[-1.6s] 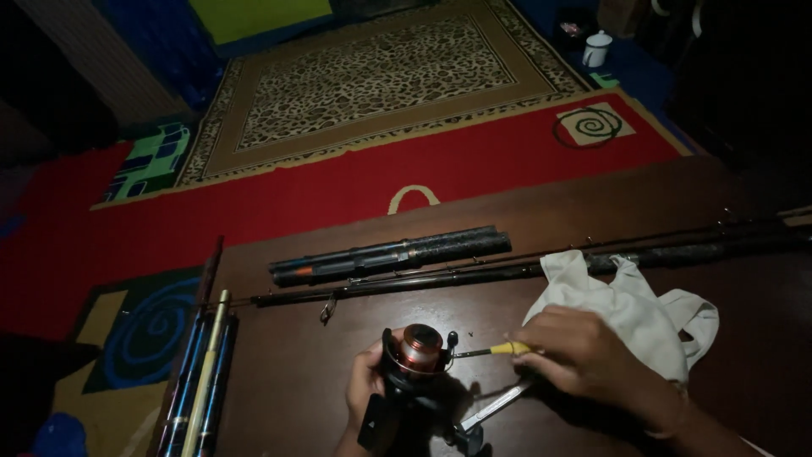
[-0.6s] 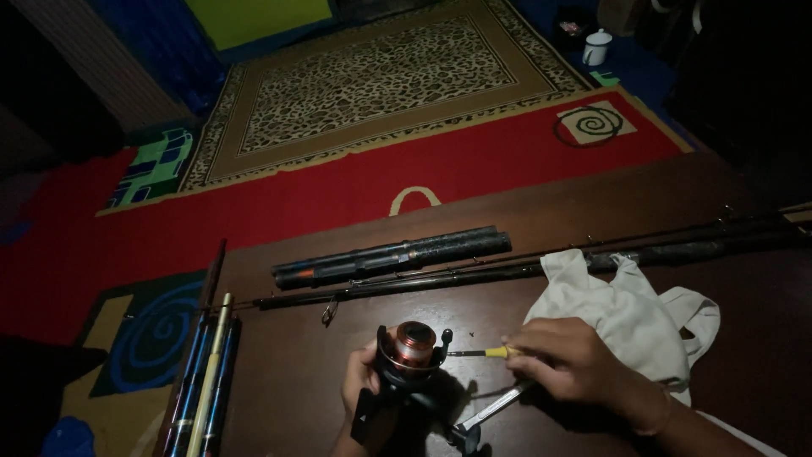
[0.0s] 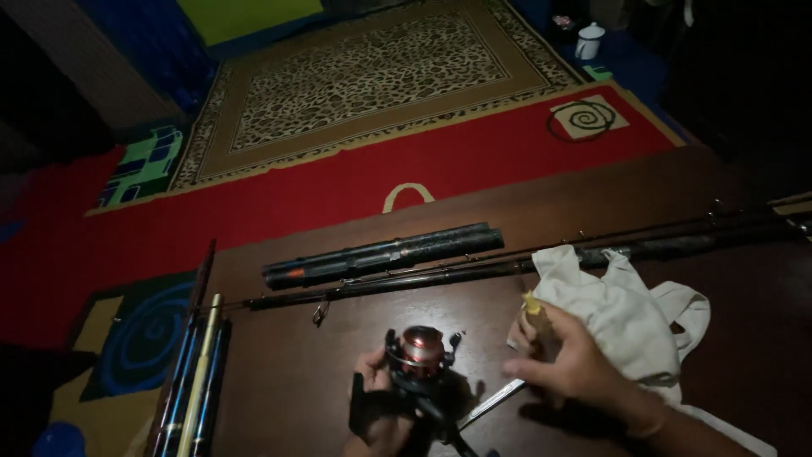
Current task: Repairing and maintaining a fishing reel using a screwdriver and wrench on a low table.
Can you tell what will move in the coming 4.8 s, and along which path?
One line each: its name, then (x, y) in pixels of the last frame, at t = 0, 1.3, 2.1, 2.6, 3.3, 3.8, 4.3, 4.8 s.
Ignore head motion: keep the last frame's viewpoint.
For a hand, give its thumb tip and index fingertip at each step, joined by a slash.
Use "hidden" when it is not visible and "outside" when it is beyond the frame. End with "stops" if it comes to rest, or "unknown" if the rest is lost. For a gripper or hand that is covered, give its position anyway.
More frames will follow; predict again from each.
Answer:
black and red spinning fishing reel: (416, 376) (441, 389) (405, 374) (407, 376) (404, 375) (404, 376) (401, 376) (400, 371)
yellow-handled screwdriver: (534, 310) (521, 321) (506, 357) (509, 360) (506, 373) (504, 378) (498, 366) (496, 361)
left hand: (386, 371)/(387, 355) (446, 395)/(459, 348) (394, 377)/(406, 346) (398, 384)/(411, 351) (391, 380)/(405, 348) (394, 380)/(409, 348) (391, 381)/(401, 347) (394, 373)/(410, 340)
right hand: (506, 376)/(535, 351) (531, 359)/(506, 333) (537, 370)/(527, 347) (543, 368)/(528, 360) (538, 393)/(531, 387) (524, 397)/(533, 405) (525, 389)/(518, 374) (515, 365)/(508, 348)

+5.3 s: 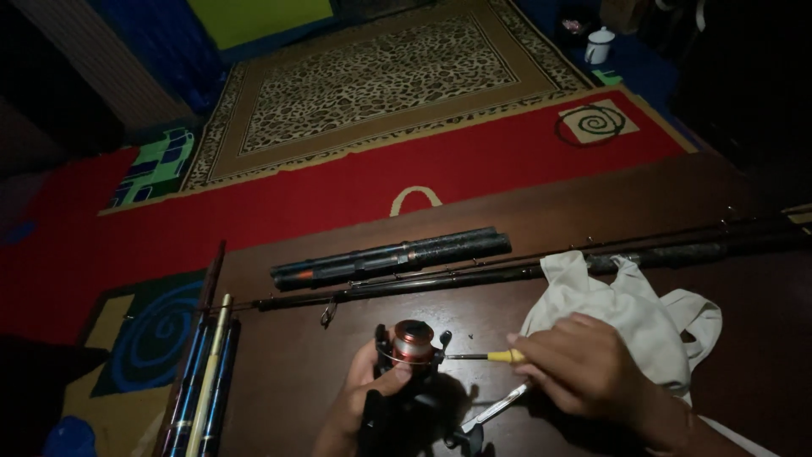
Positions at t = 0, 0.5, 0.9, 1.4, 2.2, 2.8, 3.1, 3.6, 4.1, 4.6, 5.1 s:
black and red spinning fishing reel: (409, 371) (411, 374) (416, 377) (421, 382) (460, 394) (466, 398) (463, 397) (445, 389) (463, 392) (482, 390) (486, 393)
yellow-handled screwdriver: (502, 357) (503, 361) (503, 369) (510, 369) (545, 341) (544, 347) (540, 343) (548, 334) (542, 332) (529, 340) (530, 345)
left hand: (404, 373)/(421, 337) (410, 382)/(427, 336) (413, 384)/(423, 339) (422, 395)/(435, 350) (463, 405)/(477, 365) (472, 406)/(449, 328) (467, 408)/(441, 343) (449, 396)/(431, 333) (469, 394)/(433, 313) (454, 378)/(474, 336) (452, 377)/(470, 361)
right hand: (519, 362)/(511, 342) (521, 375)/(517, 357) (517, 375)/(513, 383) (520, 387)/(510, 362) (507, 377)/(498, 363) (509, 387)/(504, 368) (507, 381)/(501, 365) (565, 356)/(520, 318) (520, 393)/(502, 336) (503, 401)/(495, 347) (500, 405)/(489, 341)

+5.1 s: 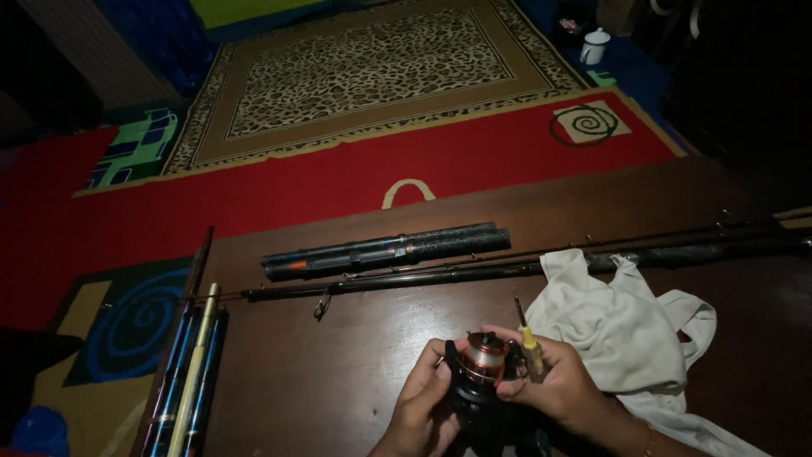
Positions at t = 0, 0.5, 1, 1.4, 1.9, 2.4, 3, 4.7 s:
black and red spinning fishing reel: (482, 383) (466, 386) (410, 369) (408, 374) (410, 378) (407, 379) (407, 379) hidden
yellow-handled screwdriver: (527, 338) (517, 337) (513, 356) (505, 362) (509, 365) (507, 368) (509, 367) (495, 374)
left hand: (449, 368)/(468, 351) (429, 370)/(463, 348) (368, 347)/(421, 326) (373, 362)/(413, 333) (385, 370)/(389, 346) (377, 373)/(377, 356) (376, 376)/(377, 357) unknown
right hand: (495, 396)/(485, 333) (487, 403)/(490, 321) (532, 373)/(521, 341) (528, 376)/(516, 348) (528, 372)/(521, 359) (536, 381)/(520, 371) (529, 376)/(521, 369) (513, 384)/(502, 378)

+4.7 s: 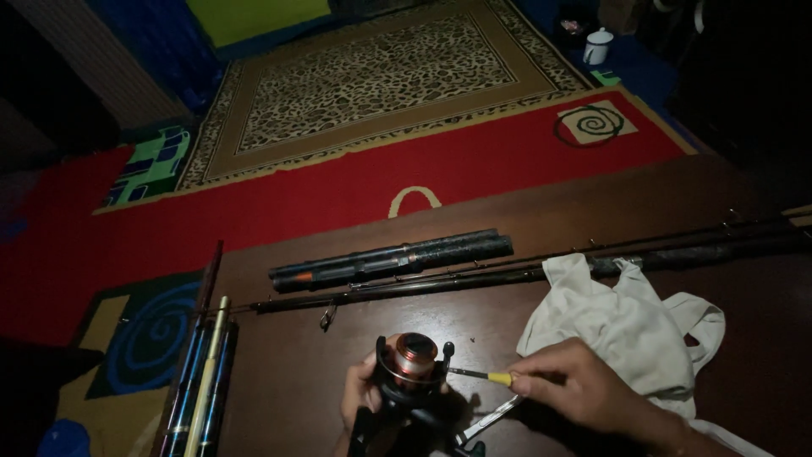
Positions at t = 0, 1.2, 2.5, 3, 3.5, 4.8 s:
black and red spinning fishing reel: hidden (411, 385) (414, 383) (416, 380) (479, 409) (473, 417)
yellow-handled screwdriver: (500, 378) (498, 385) (500, 372) (499, 373) (553, 364) (556, 404)
right hand: (518, 388)/(507, 383) (513, 391)/(524, 408) (513, 385)/(502, 363) (516, 379)/(514, 398) (509, 381)/(536, 380) (508, 419)/(539, 412)

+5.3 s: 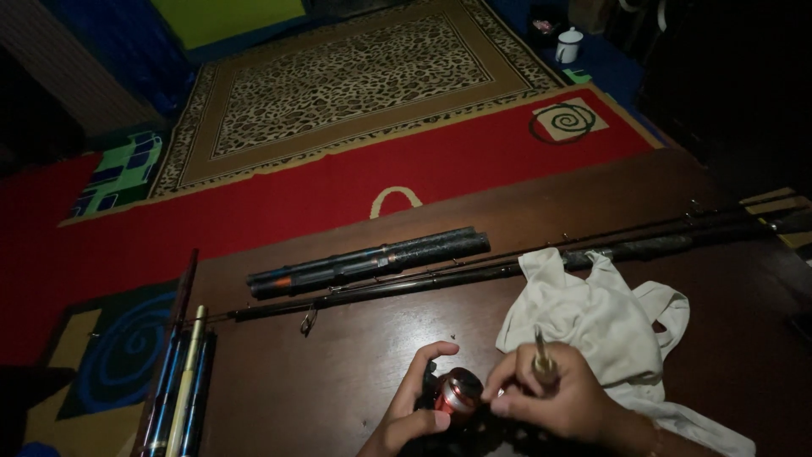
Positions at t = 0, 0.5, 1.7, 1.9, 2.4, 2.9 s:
black and red spinning fishing reel: (453, 413) (443, 411) (442, 407) (441, 397) (316, 333) (417, 362)
yellow-handled screwdriver: (542, 362) (526, 373) (533, 375) (529, 353) (486, 306) (480, 313)
left hand: (438, 426)/(457, 347) (428, 422)/(449, 347) (431, 414)/(448, 345) (442, 406)/(431, 338) (340, 348)/(322, 315) (442, 373)/(391, 316)
right hand: (499, 410)/(540, 393) (494, 412)/(489, 388) (495, 405)/(516, 398) (494, 388)/(483, 358) (500, 319)/(506, 319) (487, 348)/(469, 329)

